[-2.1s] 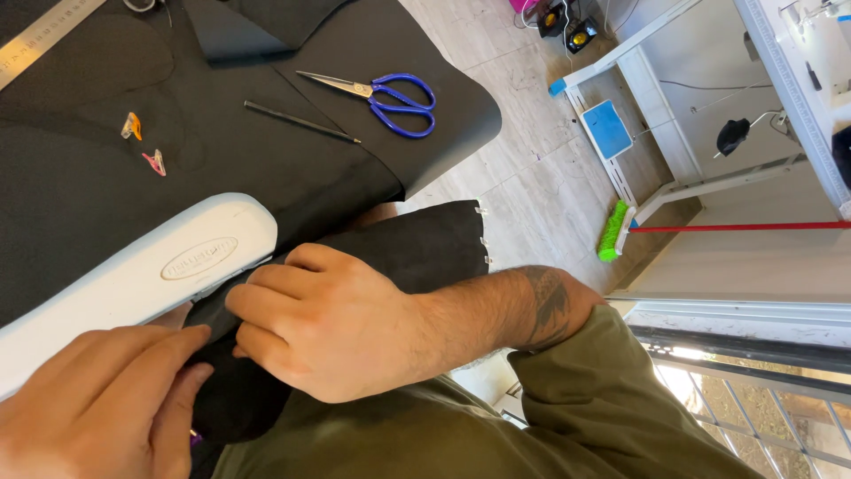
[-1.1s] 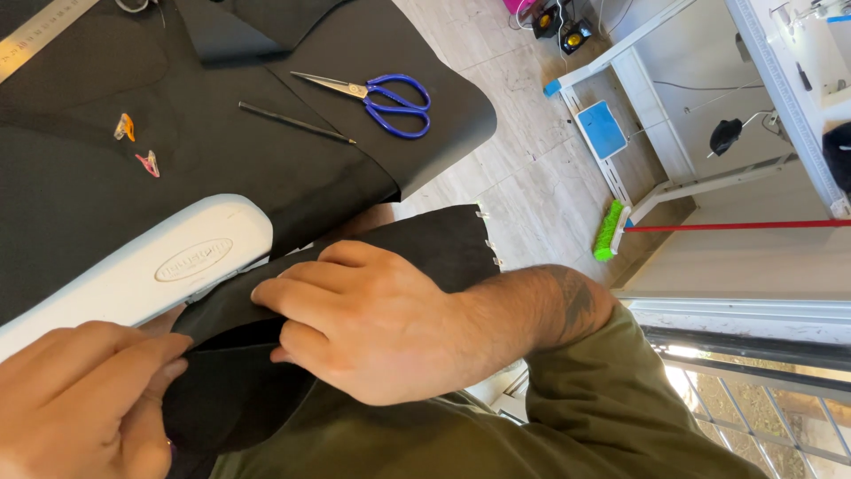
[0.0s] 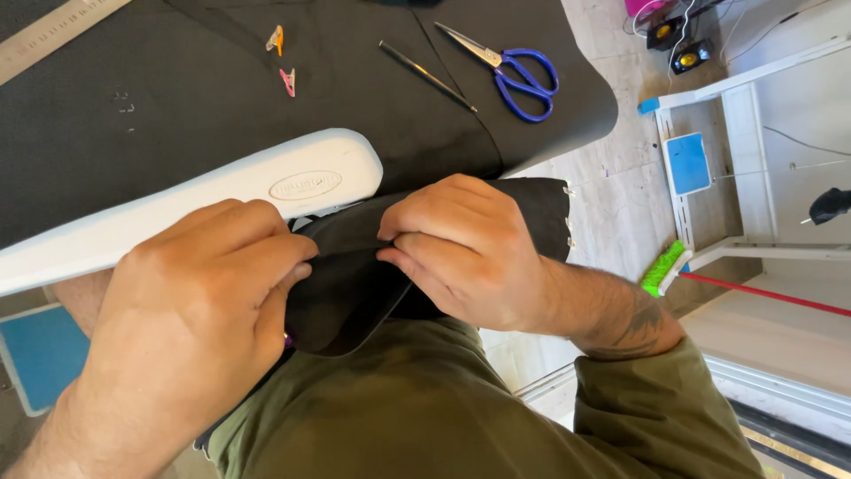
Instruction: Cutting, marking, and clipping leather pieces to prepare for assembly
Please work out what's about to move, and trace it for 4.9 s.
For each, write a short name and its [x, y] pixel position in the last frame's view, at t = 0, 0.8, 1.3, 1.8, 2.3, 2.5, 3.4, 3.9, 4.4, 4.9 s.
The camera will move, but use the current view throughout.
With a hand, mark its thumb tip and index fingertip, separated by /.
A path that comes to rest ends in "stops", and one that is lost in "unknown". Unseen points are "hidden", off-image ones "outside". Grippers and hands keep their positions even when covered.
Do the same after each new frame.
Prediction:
black leather piece with clipped edges: [386, 273] [389, 269] [403, 246] [389, 251] [374, 276] [374, 278] [376, 288] [372, 290] [381, 261] [365, 261]
pink sewing clip: [287, 81] [287, 81] [287, 69] [345, 122] [358, 244] [357, 244] [359, 254] [369, 238] stops
orange sewing clip: [275, 40] [275, 40] [275, 40] [275, 40] [275, 40] [275, 40] [275, 40] [275, 40] [275, 40] [289, 105]
left hand: [289, 260]/[303, 260] [323, 241]/[286, 298] [321, 242]/[289, 290] [318, 247]/[291, 285] [319, 254]/[294, 284] [319, 257]/[291, 286] [326, 257]/[302, 280] [290, 287]/[303, 226] [265, 272]/[277, 274] [288, 261]/[272, 265]
right hand: [381, 249]/[404, 251] [380, 249]/[410, 251] [275, 81]/[294, 74] [357, 94]/[325, 130] [348, 223]/[355, 242] [377, 211]/[400, 221] [369, 242]/[369, 247] [368, 260]/[346, 226] [337, 47]/[304, 19] [280, 56]/[275, 59]

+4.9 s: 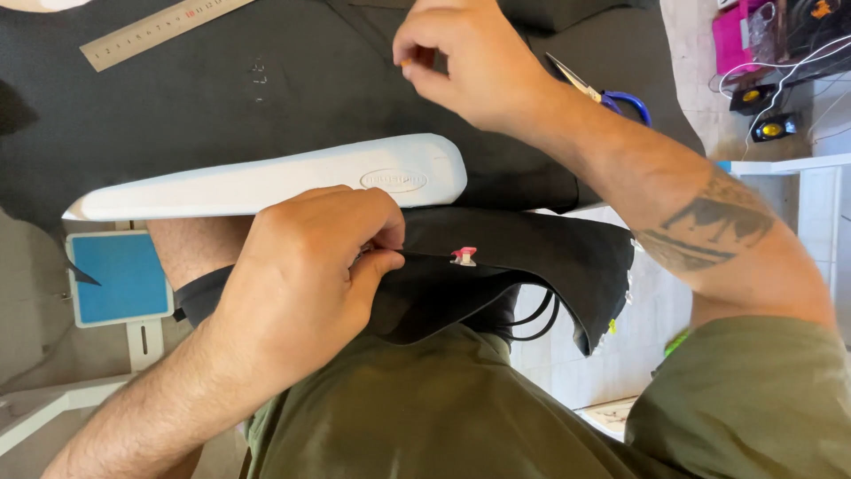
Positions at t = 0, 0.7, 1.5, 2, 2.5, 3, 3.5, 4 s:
black leather piece with clipped edges: [459, 273] [457, 294] [472, 273] [473, 282] [479, 289] [478, 292] [482, 311] [453, 318]
pink sewing clip: [464, 255] [470, 261] [467, 231] [466, 227] [471, 246] [461, 238] [441, 252] hidden
orange sewing clip: [414, 128] [427, 261] [428, 237] hidden hidden hidden hidden [249, 310]
left hand: [386, 256]/[379, 257] [366, 253]/[354, 277] [384, 241]/[362, 267] [434, 258]/[453, 224] [436, 229]/[481, 218] [434, 214]/[473, 217] [395, 239]/[439, 242] [443, 295]/[402, 299]
right hand: [410, 66]/[406, 68] [436, 249]/[441, 248] [513, 246]/[540, 236] [508, 249]/[532, 254] [496, 254]/[532, 269] [503, 282]/[534, 256] [553, 296]/[608, 303] [476, 300]/[518, 289]

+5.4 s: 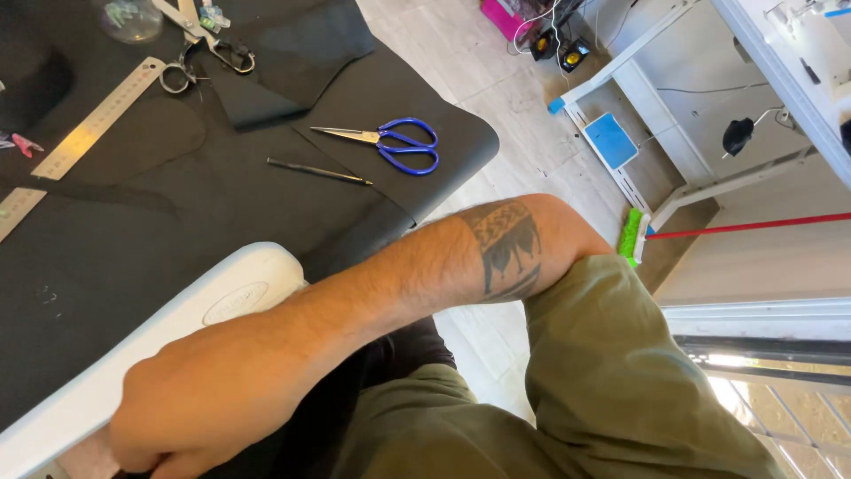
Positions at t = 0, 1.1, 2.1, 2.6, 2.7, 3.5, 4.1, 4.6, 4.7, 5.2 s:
black leather piece with clipped edges: [312, 426] [184, 472] outside outside outside outside outside outside outside outside
pale green sewing clip: outside outside hidden outside outside outside [74, 469] [126, 414] [137, 404] [191, 348]
right hand: [173, 473]/[191, 460] [187, 435]/[145, 421] [11, 218]/[14, 208] [3, 257]/outside [11, 292]/outside [42, 463]/[18, 450] [106, 455]/[63, 408] [204, 425]/[243, 387] [204, 419]/[250, 379] [45, 150]/[59, 147]

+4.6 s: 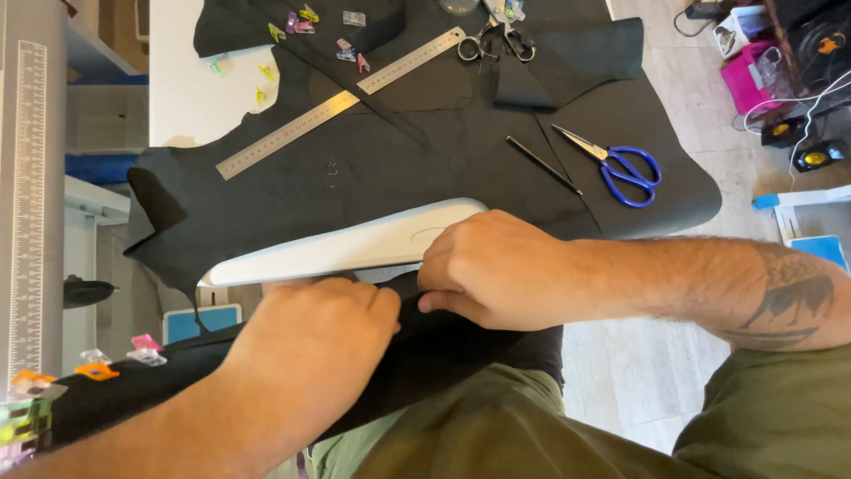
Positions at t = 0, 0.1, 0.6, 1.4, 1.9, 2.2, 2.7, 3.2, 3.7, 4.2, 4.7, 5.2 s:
black leather piece with clipped edges: [372, 366] [388, 359] [363, 337] [366, 348] [368, 349] [365, 339] [367, 340] [361, 350] [342, 342] [337, 344] [346, 347] [355, 287]
pink sewing clip: [146, 349] [144, 364] [113, 357] [138, 353] [139, 360] [131, 365] [135, 370] [112, 378] [130, 320] [136, 315] [132, 333] hidden
orange sewing clip: [96, 367] [94, 384] [66, 375] [92, 377] [92, 383] [85, 390] [92, 395] [89, 366] [87, 334] [92, 332] [84, 354] hidden
pale green sewing clip: [395, 266] [406, 262] [464, 243] hidden hidden hidden hidden [494, 260] [487, 240] hidden hidden hidden
red-pink sewing clip: [362, 63] [362, 63] [360, 61] [405, 276] [411, 278] [458, 255] [446, 268] [417, 276] [450, 269] [449, 253] [404, 251] [371, 249]
pale blue sewing clip: [346, 56] [346, 56] [346, 56] [346, 56] [346, 56] [346, 56] [346, 56] [346, 56] [349, 52] [419, 176] [424, 274] [331, 256]
left hand: [365, 329]/[363, 325] [365, 331]/[366, 339] [334, 315]/[339, 319] [359, 294]/[349, 303] [371, 290]/[346, 303] [368, 293]/[338, 303] [368, 295]/[339, 311] [350, 309]/[315, 330] [354, 293]/[313, 307] [346, 273]/[312, 295] [343, 279]/[311, 306] [269, 279]/[278, 244]
right hand: [421, 305]/[454, 293] [421, 300]/[460, 290] [362, 67]/[371, 68] [406, 266]/[426, 253] [430, 255]/[428, 263] [468, 237]/[471, 239] [443, 269]/[439, 249] [361, 80]/[357, 54] [359, 56]/[354, 52] [415, 162]/[395, 175] [445, 243]/[420, 265] [447, 344]/[434, 330]

